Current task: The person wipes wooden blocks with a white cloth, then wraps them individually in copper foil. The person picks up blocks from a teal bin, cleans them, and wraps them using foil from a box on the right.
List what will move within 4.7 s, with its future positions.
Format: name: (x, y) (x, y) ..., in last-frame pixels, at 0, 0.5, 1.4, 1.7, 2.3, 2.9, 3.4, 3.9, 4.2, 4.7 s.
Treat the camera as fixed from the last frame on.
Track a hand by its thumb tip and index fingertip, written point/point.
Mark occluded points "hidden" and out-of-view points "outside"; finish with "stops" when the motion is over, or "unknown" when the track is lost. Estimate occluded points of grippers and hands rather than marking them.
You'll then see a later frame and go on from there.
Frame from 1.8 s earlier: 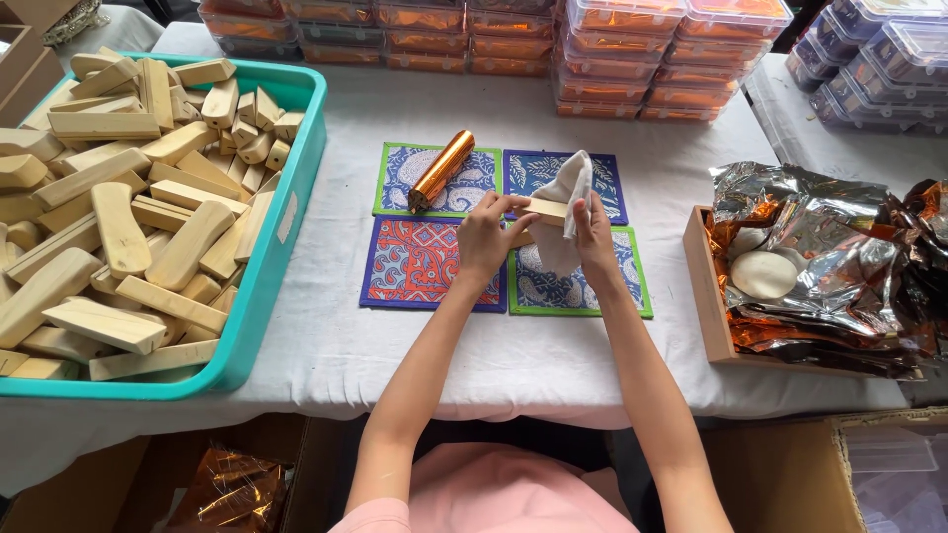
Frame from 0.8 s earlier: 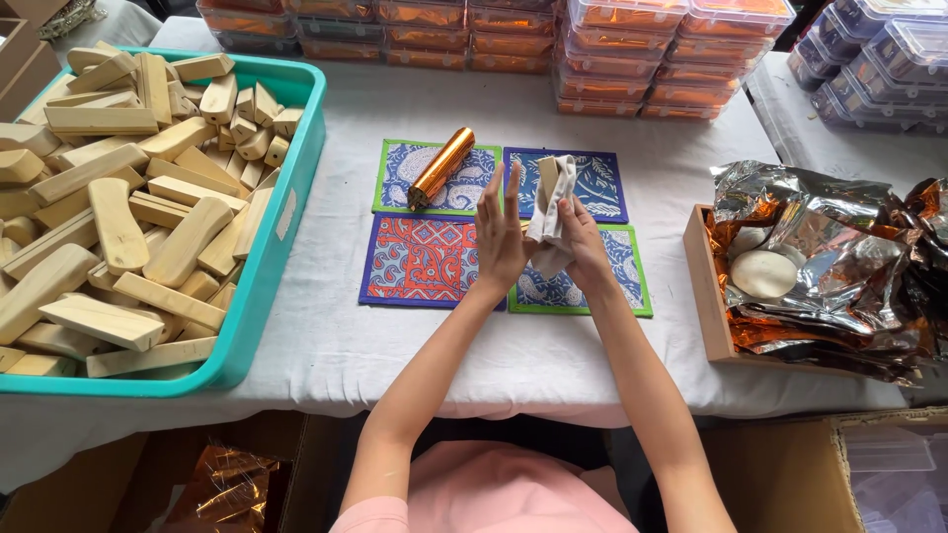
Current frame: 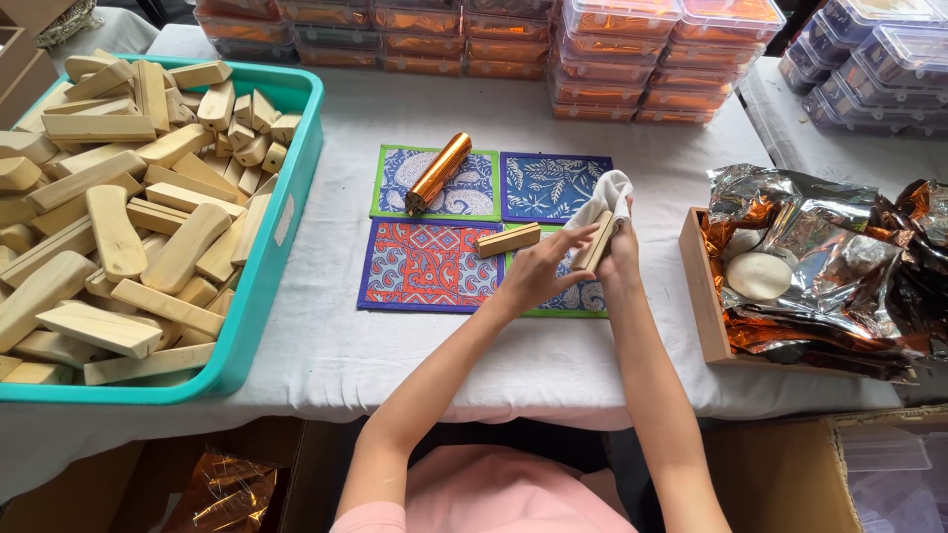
white cloth: (604, 200) (587, 194) (557, 220) (599, 204) (545, 205) (587, 197) (582, 205) (578, 200) (562, 202) (556, 220)
wooden block: (595, 241) (581, 244) (540, 203) (592, 237) (532, 194) (537, 220) stops
wooden block: (508, 238) (508, 238) (508, 238) (508, 238) (511, 222) (514, 210) (564, 198) (571, 226) (559, 206) (533, 204)
left hand: (593, 280)/(593, 222) (586, 277)/(561, 193) (552, 229)/(525, 168) (582, 261)/(589, 238) (545, 234)/(524, 175) (524, 220)/(509, 185) (562, 241)/(559, 196) (582, 265)/(560, 189) (572, 249)/(537, 180) (549, 231)/(530, 173)
right hand: (633, 199)/(607, 192) (610, 196)/(581, 187) (564, 207)/(551, 202) (618, 200)/(605, 195) (554, 210)/(541, 207) (603, 193)/(592, 185) (587, 197)/(577, 191) (609, 200)/(582, 194) (591, 197)/(573, 188) (564, 208)/(554, 205)

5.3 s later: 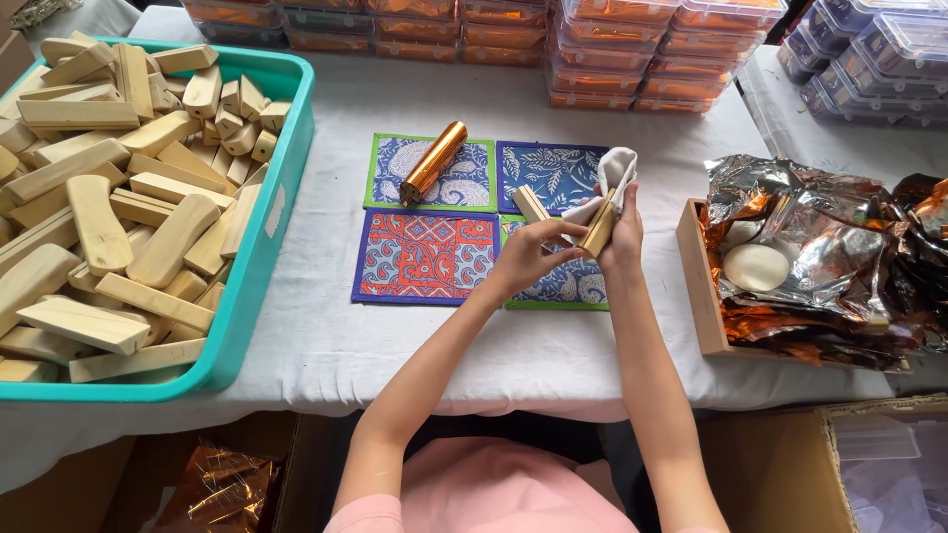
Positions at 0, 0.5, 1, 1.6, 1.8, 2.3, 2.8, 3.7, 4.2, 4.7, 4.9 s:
white cloth: (610, 181) (574, 182) (563, 191) (561, 210) (591, 197) (554, 202) (600, 173) (580, 189) (654, 220) stops
wooden block: (598, 230) (579, 210) (570, 205) (548, 194) (580, 219) (541, 202) (540, 191) (516, 188) (505, 183) (492, 181) (493, 185)
left hand: (582, 256)/(586, 230) (572, 251)/(540, 172) (574, 249)/(550, 180) (537, 202)/(524, 169) (556, 230)/(563, 211) (557, 232)/(536, 168) (538, 206)/(530, 184) (522, 197)/(508, 188) (490, 194)/(484, 193) stops
right hand: (639, 188)/(609, 181) (597, 188)/(573, 180) (594, 193)/(567, 186) (580, 192)/(565, 186) (608, 191)/(598, 183) (562, 200)/(547, 192) (605, 185)/(600, 181) (584, 202)/(594, 181) (574, 212)/(584, 191) (589, 211)/(609, 194) (594, 206)/(612, 198)

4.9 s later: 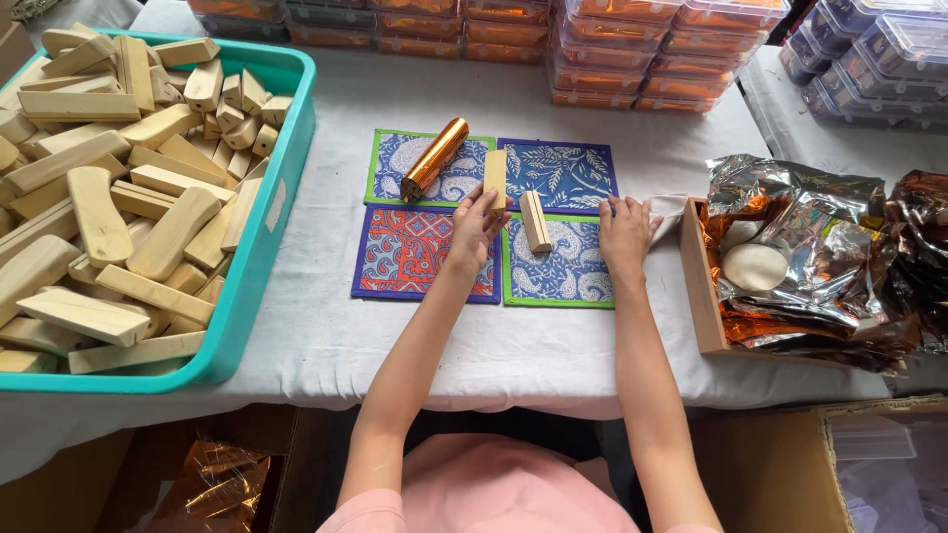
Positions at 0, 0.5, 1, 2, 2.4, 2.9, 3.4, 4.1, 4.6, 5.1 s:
white cloth: (665, 213) (665, 213) (665, 213) (665, 213) (665, 209) (642, 220) (650, 215) (647, 213) (647, 207) (653, 204)
wooden block: (535, 221) (533, 218) (535, 183) (537, 191) (549, 229) stops
wooden block: (495, 179) (501, 184) (517, 179) (520, 190) (546, 219) stops
left hand: (494, 190)/(490, 185) (497, 191)/(488, 183) (529, 202)/(515, 178) (531, 208)/(511, 179) (533, 239)/(539, 199) (533, 251)/(534, 215) (533, 247)/(537, 213) (534, 248)/(531, 218) (534, 246)/(530, 215) (524, 248)/(527, 216)
right hand: (596, 201)/(615, 194) (521, 233)/(532, 201) (538, 208)/(543, 182) (570, 196)/(574, 197) (612, 200)/(627, 204) (641, 204)/(648, 221) (609, 212)/(624, 192) (624, 229)/(639, 214) (632, 197)/(643, 165) (561, 245)/(560, 211)

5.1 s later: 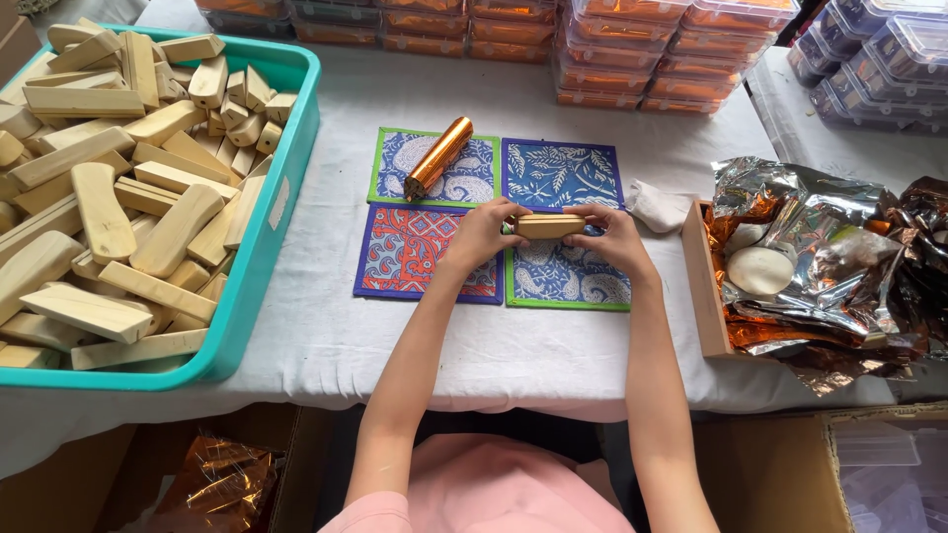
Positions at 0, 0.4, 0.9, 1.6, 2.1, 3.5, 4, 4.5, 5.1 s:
copper and silver foil sheet: hidden hidden hidden hidden (824, 243) (820, 252) (830, 247) (736, 123) (552, 208)
left hand: (527, 247)/(530, 215) (523, 243)/(527, 213) (525, 239)/(528, 209) (537, 231)/(523, 209) (527, 200)/(522, 193) (533, 205)/(532, 199) (536, 206)/(538, 198) (556, 215)/(549, 193) (545, 214)/(547, 205)
right hand: (563, 244)/(564, 210) (563, 257)/(560, 213) (567, 248)/(566, 210) (679, 170)/(677, 154) (782, 197)/(829, 192) (802, 218)/(826, 221) (853, 178)/(880, 184) (764, 119)/(784, 109) (713, 231)/(735, 216)

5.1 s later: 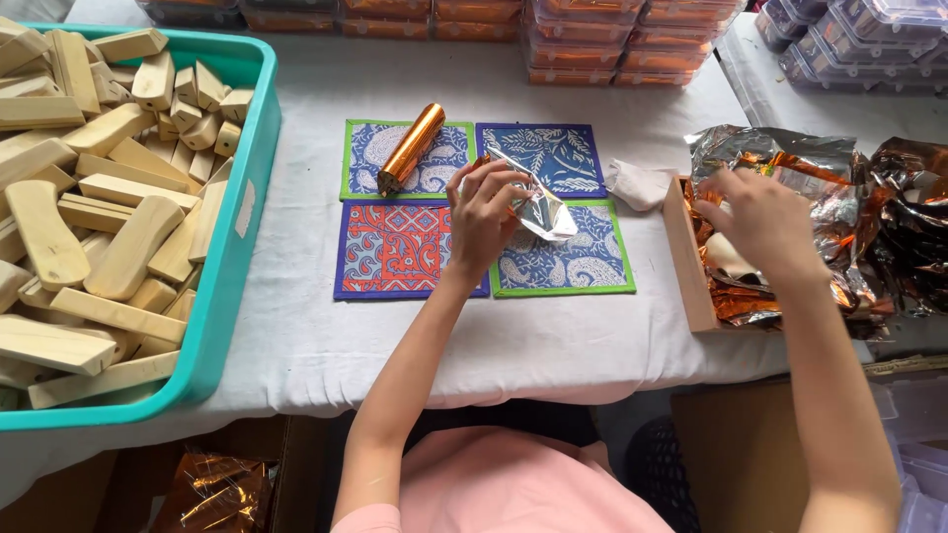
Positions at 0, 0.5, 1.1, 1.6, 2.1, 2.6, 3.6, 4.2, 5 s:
copper and silver foil sheet: (533, 200) (529, 193) (516, 186) (508, 174) (484, 164) (486, 169) (481, 157) (494, 162) (491, 159)
left hand: (526, 205)/(527, 197) (521, 194)/(518, 189) (511, 189)/(503, 181) (513, 187)/(497, 185) (523, 195)/(514, 189) (517, 190)/(503, 181) (496, 179)/(487, 170) (474, 171)/(465, 166) (499, 192)/(499, 180)
right hand: (694, 212)/(714, 196) (751, 239)/(758, 219) (557, 216)/(569, 175) (538, 173)/(542, 153) (511, 212)/(531, 182) (525, 199)/(527, 191) (498, 225)/(495, 187) (524, 202)/(521, 182) (532, 242)/(533, 209)

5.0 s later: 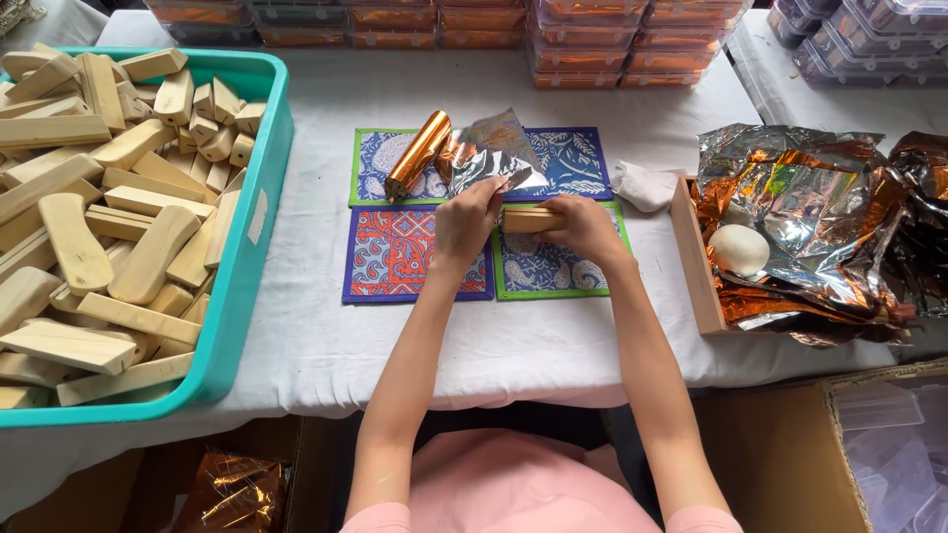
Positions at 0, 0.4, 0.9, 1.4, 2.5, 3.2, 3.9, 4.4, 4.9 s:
wooden block: (530, 224) (593, 168) (582, 164) (582, 193) (541, 228) (546, 238) (542, 226) (542, 230) (552, 225)
wooden block: (530, 213) (601, 160) (591, 156) (583, 178) (539, 219) (544, 227) (542, 218) (540, 220) (549, 215)
copper and silver foil sheet: (493, 157) (526, 185) (533, 195) (506, 193) (519, 175) (521, 186) (531, 207) (525, 189) (528, 201)
left hand: (502, 190)/(502, 178) (543, 243)/(538, 230) (549, 247)/(551, 239) (543, 251)/(519, 196) (528, 244)/(532, 206) (509, 234)/(501, 200) (536, 247)/(527, 213) (526, 250)/(533, 202) (550, 275)/(538, 253)
right hand: (538, 240)/(539, 207) (581, 182)/(606, 161) (569, 180)/(589, 152) (586, 213)/(575, 176) (552, 242)/(542, 211) (554, 254)/(545, 221) (547, 240)/(547, 207) stops

